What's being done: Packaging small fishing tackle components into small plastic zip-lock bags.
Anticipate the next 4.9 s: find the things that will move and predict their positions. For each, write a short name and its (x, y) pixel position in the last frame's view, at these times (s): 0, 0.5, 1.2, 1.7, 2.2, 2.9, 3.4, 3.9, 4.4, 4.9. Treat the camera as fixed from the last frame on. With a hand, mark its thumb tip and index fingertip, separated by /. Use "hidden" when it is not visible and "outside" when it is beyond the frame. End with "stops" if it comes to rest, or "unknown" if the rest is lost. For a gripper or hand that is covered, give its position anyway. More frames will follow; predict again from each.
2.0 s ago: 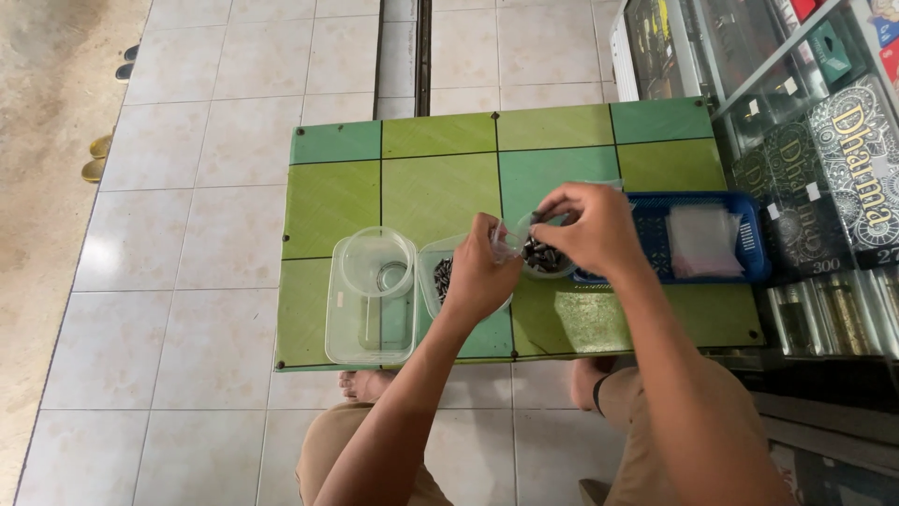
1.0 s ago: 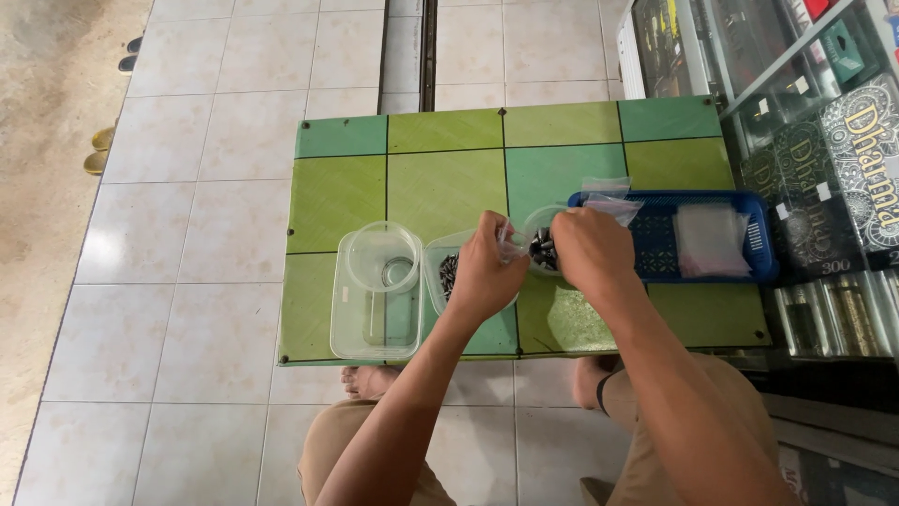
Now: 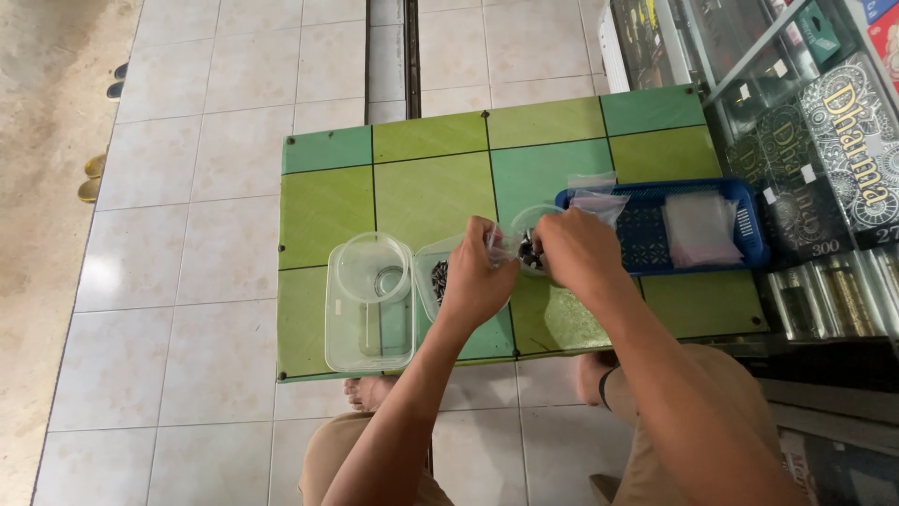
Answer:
right hand: (547, 259)/(554, 255) (530, 218)/(526, 211) (531, 233)/(535, 222) (539, 246)/(542, 243) (531, 224)/(521, 214) (542, 239)/(540, 229) (549, 263)/(551, 251) (539, 227)/(530, 213) (527, 249)/(538, 258) (528, 224)/(522, 224)

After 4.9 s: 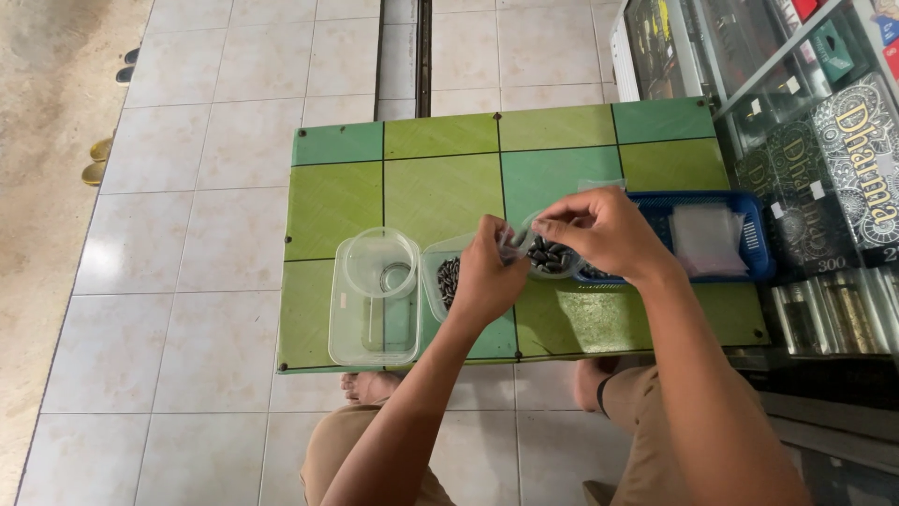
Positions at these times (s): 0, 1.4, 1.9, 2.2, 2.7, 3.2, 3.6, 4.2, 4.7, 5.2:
right hand: (543, 225)/(536, 224) (557, 260)/(561, 253) (543, 231)/(539, 212) (548, 243)/(551, 247) (553, 252)/(561, 256) (543, 222)/(540, 212) (540, 255)/(544, 258) (560, 240)/(558, 239) (560, 244)/(569, 255) (563, 258)/(569, 265)

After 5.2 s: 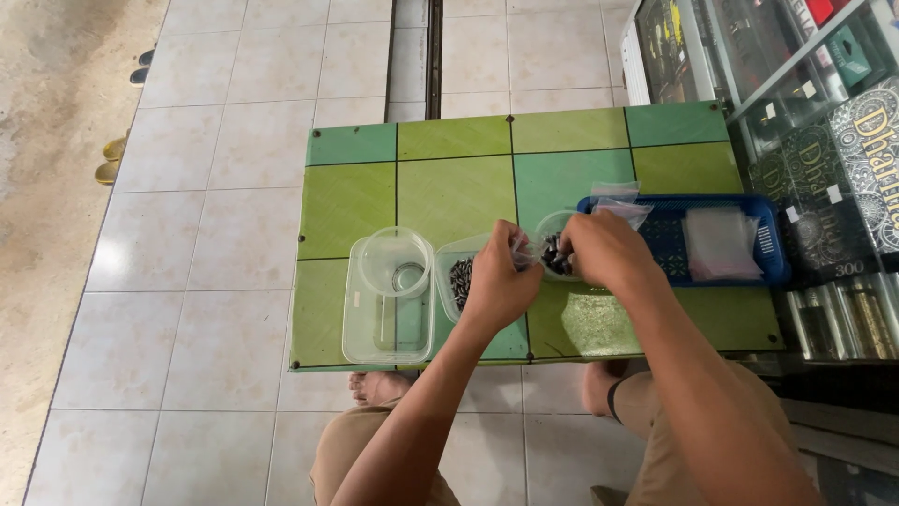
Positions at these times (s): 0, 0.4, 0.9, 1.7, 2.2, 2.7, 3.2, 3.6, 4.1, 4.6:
small clear zip-lock bag: (524, 252) (524, 251) (521, 247) (518, 245) (519, 249) (519, 250) (523, 250) (527, 249) (554, 239) (672, 201)
left hand: (529, 262)/(524, 242) (528, 263)/(525, 243) (529, 258)/(520, 239) (530, 256)/(518, 237) (531, 255)/(519, 239) (530, 259)/(519, 240) (531, 257)/(524, 239) (540, 254)/(521, 230) (536, 217)/(543, 226) (639, 308)/(645, 291)
right hand: (574, 259)/(579, 266) (576, 242)/(585, 263) (561, 253)/(565, 263) (552, 238)/(548, 238) (552, 258)/(555, 257) (563, 240)/(561, 238) (556, 236)/(554, 230) (539, 255)/(539, 245) (568, 246)/(567, 224) (694, 195)/(700, 182)

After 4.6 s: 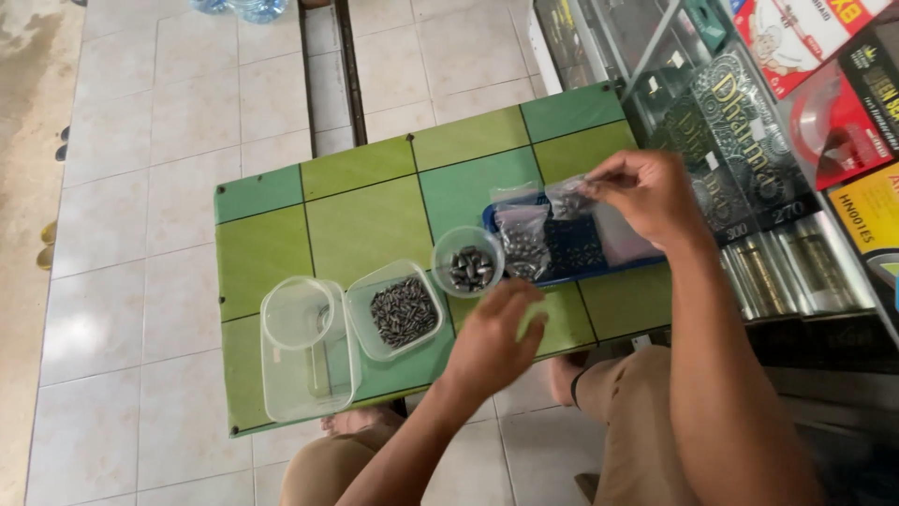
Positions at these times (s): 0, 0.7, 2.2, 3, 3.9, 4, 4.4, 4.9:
small clear zip-lock bag: (569, 198) (549, 196) (542, 203) stops
small clear zip-lock bag: hidden hidden (486, 263) (421, 280) stops
left hand: (543, 316)/(544, 298) (542, 325)/(536, 298) (477, 266)/(474, 244) (395, 278)/(393, 265) (436, 304)/(407, 241) (436, 300)/(410, 240) (436, 293)/(403, 236) (435, 295)/(419, 248)
right hand: (581, 192)/(584, 178) (566, 184)/(567, 176) (497, 255)/(490, 243) (435, 273)/(424, 259) (424, 276)/(423, 271) (429, 271)/(425, 269) (425, 279)/(426, 272) (441, 280)/(424, 272)

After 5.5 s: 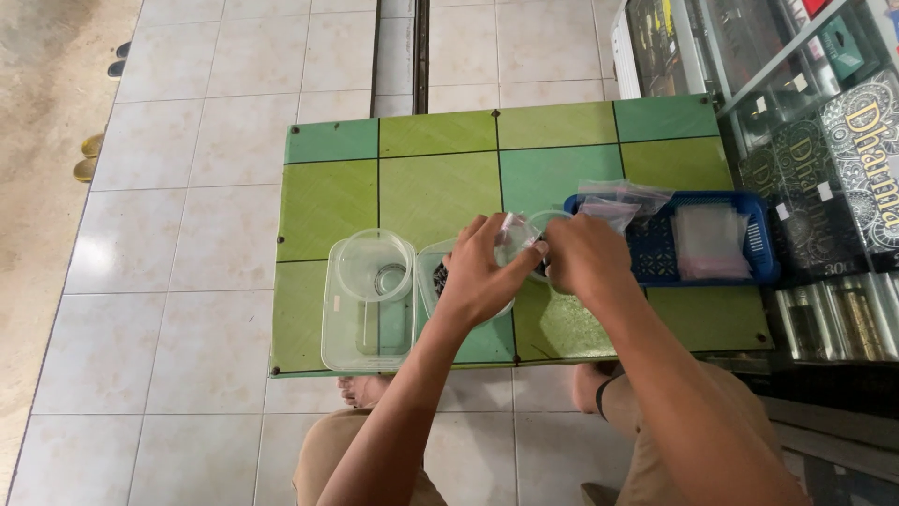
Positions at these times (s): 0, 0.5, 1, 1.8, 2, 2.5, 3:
left hand: (538, 251)/(523, 231) (529, 255)/(515, 229) (520, 231)/(518, 228) (521, 265)/(510, 234) stops
right hand: (559, 263)/(559, 260) (537, 250)/(540, 253) (554, 229)/(556, 233) (543, 227)/(545, 218) (539, 219)/(536, 205) (543, 239)/(550, 258) (555, 218)/(553, 228)

